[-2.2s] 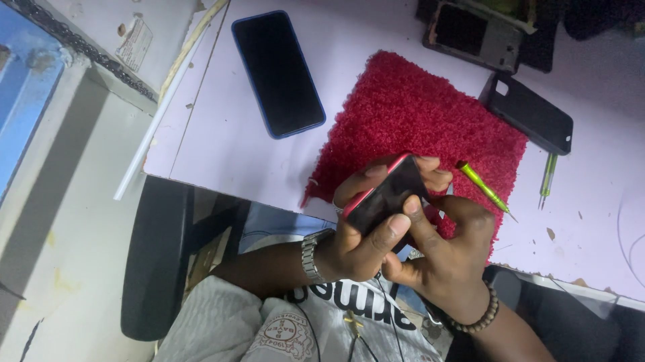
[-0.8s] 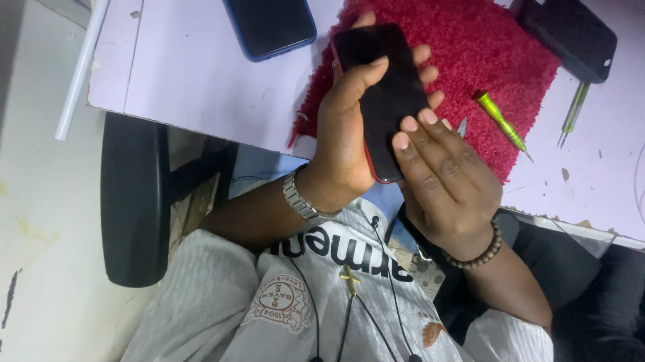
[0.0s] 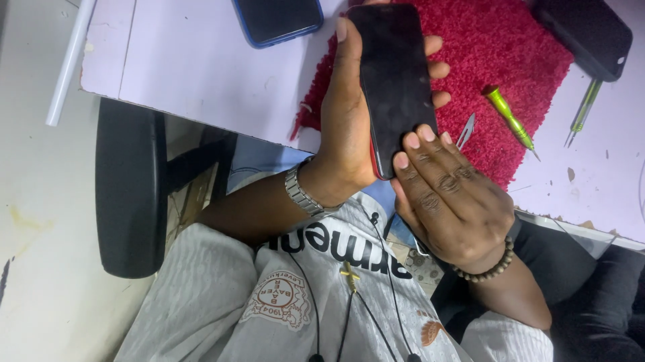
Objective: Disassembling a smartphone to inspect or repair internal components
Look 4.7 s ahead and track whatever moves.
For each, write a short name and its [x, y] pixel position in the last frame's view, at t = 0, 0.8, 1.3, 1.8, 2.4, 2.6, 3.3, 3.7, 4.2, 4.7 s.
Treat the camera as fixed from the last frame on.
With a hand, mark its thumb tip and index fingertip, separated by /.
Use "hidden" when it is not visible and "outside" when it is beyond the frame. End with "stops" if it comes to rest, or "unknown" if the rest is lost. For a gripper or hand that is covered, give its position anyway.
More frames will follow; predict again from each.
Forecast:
red smartphone with black screen: [393, 90] [395, 96] [397, 103] [397, 104] [380, 86] [373, 87] [411, 103] [414, 120] [416, 78] [420, 76]
left hand: [337, 30]/[438, 45] [340, 36]/[390, 12] [350, 36]/[399, 21] [355, 37]/[404, 18] [395, 71]/[431, 18] [390, 93]/[430, 36] [421, 156]/[428, 29] [435, 154]/[422, 89] [444, 110]/[436, 40] [449, 110]/[448, 36]
right hand: [388, 176]/[399, 157] [392, 188]/[399, 157] [429, 184]/[437, 174] [438, 171]/[434, 178] [444, 177]/[419, 153] [445, 179]/[415, 158] [463, 199]/[452, 182] [461, 200]/[464, 195] [438, 176]/[453, 154] [452, 171]/[452, 157]

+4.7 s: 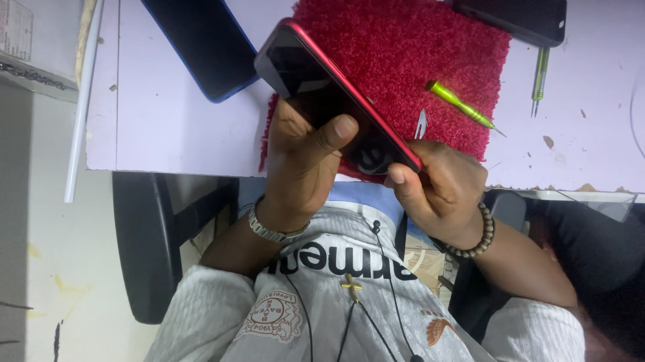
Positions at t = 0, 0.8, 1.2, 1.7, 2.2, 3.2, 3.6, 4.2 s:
red smartphone with black screen: [337, 97] [334, 91] [346, 111] [327, 121] [359, 128] [382, 150] [383, 159] [358, 126]
left hand: [354, 120]/[341, 61] [353, 110]/[320, 53] [391, 163]/[399, 143] [376, 201]/[377, 146] [345, 127]/[343, 115] [312, 142]/[338, 115] [348, 163]/[350, 143] [353, 237]/[353, 146]
right hand: [397, 170]/[401, 157] [398, 153]/[394, 156] [423, 119]/[426, 178] [360, 217]/[379, 137] [430, 143]/[403, 134] [391, 188]/[390, 184] [407, 174]/[428, 128] [426, 153]/[418, 134]

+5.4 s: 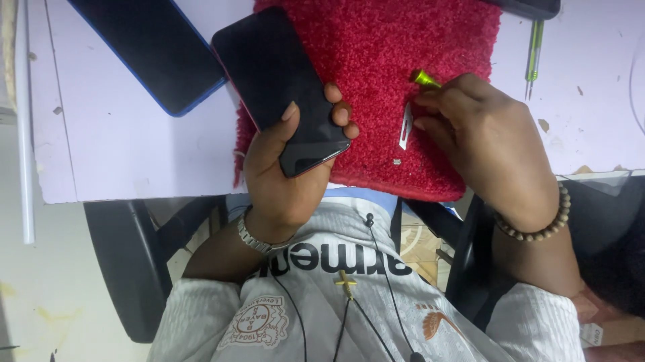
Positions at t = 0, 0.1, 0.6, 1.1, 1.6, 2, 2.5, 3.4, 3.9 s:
left hand: [293, 112]/[319, 95] [281, 106]/[317, 86] [233, 97]/[318, 75] [237, 96]/[325, 78] [240, 97]/[327, 82] [240, 100]/[329, 87] [239, 99]/[329, 85] [241, 100]/[331, 88] [238, 101]/[335, 97]
right hand: [419, 123]/[417, 100] [416, 121]/[413, 104] [415, 114]/[422, 112] [356, 159]/[365, 154] [335, 166]/[346, 159] [340, 158]/[350, 155] [338, 161]/[350, 155] [334, 161]/[345, 149] [345, 162]/[368, 143]

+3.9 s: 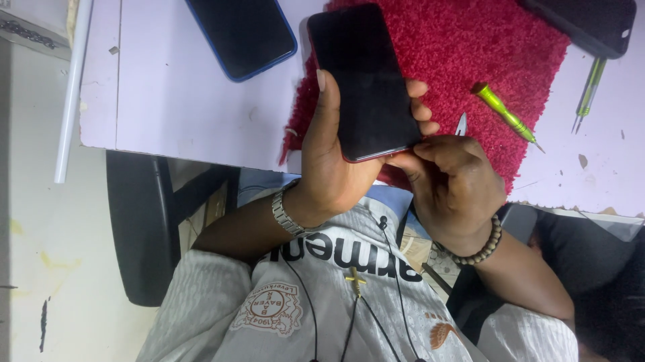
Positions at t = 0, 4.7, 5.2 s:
red smartphone with black screen: [364, 82] [347, 96] [342, 95]
black phone case: [584, 23] [445, 57] [449, 49]
left hand: [319, 78]/[420, 92] [302, 115]/[387, 75] [299, 116]/[376, 77]
right hand: [393, 160]/[420, 145] [528, 23]/[541, 34] unknown

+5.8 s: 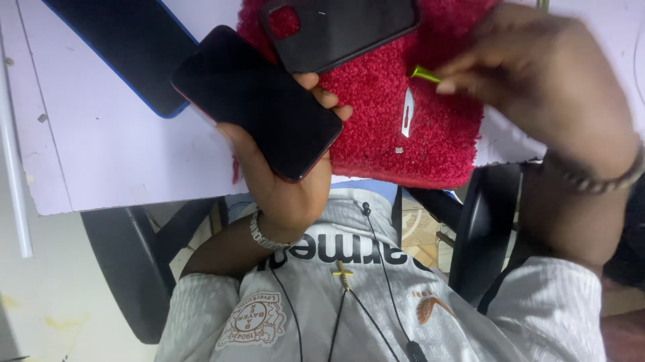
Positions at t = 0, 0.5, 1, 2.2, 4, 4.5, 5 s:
red smartphone with black screen: [257, 104] [257, 100] [260, 100] [259, 104] [292, 100] [339, 114] [334, 134]
left hand: [223, 133]/[289, 77] [227, 129]/[296, 77] [230, 126]/[301, 76] [238, 123]/[299, 81] [283, 120]/[348, 101] [355, 136]/[380, 92] [344, 141]/[366, 124]
right hand: [446, 73]/[441, 72] [412, 107]/[430, 108] [415, 107]/[421, 99] outside unknown

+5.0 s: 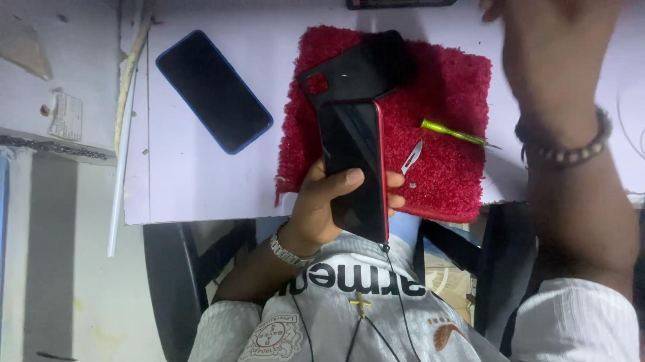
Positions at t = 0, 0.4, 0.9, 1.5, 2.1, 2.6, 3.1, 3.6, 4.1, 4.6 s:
red smartphone with black screen: [355, 169] [344, 175] [347, 155] [388, 144] [401, 153] [358, 162] [342, 154] stops
thin metal ejector pin: hidden hidden [420, 171] [405, 163] [451, 173] [449, 165] [394, 193] [387, 198] [389, 198] [385, 203]
left hand: [363, 174]/[380, 163] [344, 178]/[378, 164] [370, 181]/[381, 144] [404, 187]/[371, 105] [413, 199]/[389, 114] [355, 165]/[384, 127] [335, 154]/[362, 128] stops

